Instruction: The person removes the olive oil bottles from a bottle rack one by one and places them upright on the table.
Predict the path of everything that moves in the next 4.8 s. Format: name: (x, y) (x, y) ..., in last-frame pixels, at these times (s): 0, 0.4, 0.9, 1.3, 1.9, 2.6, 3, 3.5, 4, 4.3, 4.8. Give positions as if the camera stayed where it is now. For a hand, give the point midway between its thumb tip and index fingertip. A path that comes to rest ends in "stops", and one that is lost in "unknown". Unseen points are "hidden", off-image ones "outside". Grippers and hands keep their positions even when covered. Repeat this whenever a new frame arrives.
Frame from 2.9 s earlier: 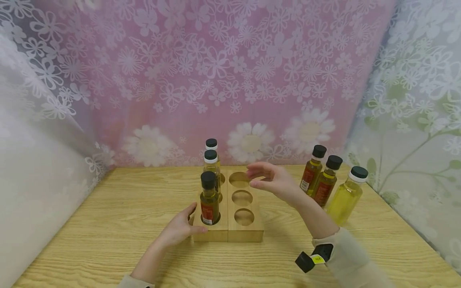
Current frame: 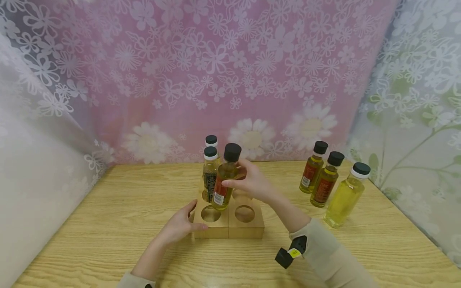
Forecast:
olive oil bottle with red label and black cap: (225, 178) (245, 169) (268, 165) (275, 164) (274, 168) stops
right hand: (229, 174) (248, 164) (272, 158) (277, 156) (278, 159) (277, 159) (284, 160) (276, 162) (257, 162) (243, 163) (224, 166)

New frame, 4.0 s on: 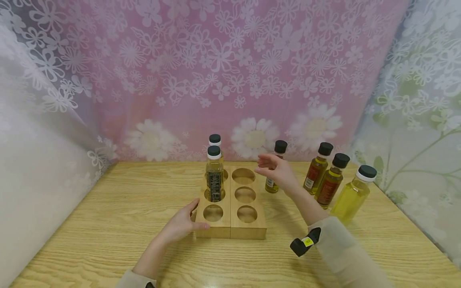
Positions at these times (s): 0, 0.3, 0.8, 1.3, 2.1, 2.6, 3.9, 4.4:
olive oil bottle with black label and green cap: (215, 175) (215, 175) (215, 175) (215, 175) (218, 170) (235, 156) (281, 173) (282, 180)
right hand: (261, 162) (246, 163) (227, 166) (221, 167) (223, 162) (242, 148) (289, 161) (289, 169)

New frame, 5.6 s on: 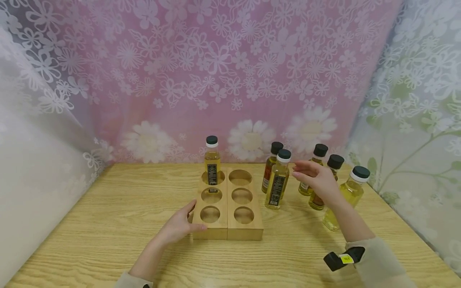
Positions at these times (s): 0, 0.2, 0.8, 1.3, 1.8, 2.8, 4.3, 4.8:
olive oil bottle with black label and green cap: (212, 162) (212, 162) (212, 162) (212, 162) (212, 162) (213, 162) (226, 156) (242, 164)
right hand: (297, 168) (296, 169) (275, 168) (251, 160) (235, 154) (217, 156) (231, 148) (249, 156)

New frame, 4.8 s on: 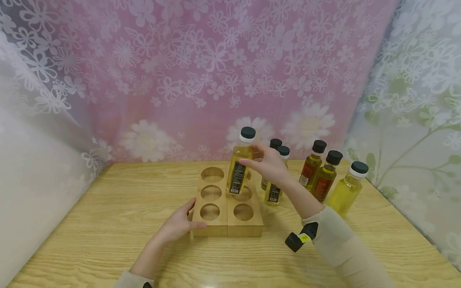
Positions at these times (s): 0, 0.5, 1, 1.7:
olive oil bottle with black label and green cap: (241, 162) (271, 169) (285, 183) (285, 197)
right hand: (248, 154) (280, 160) (293, 175) (292, 189)

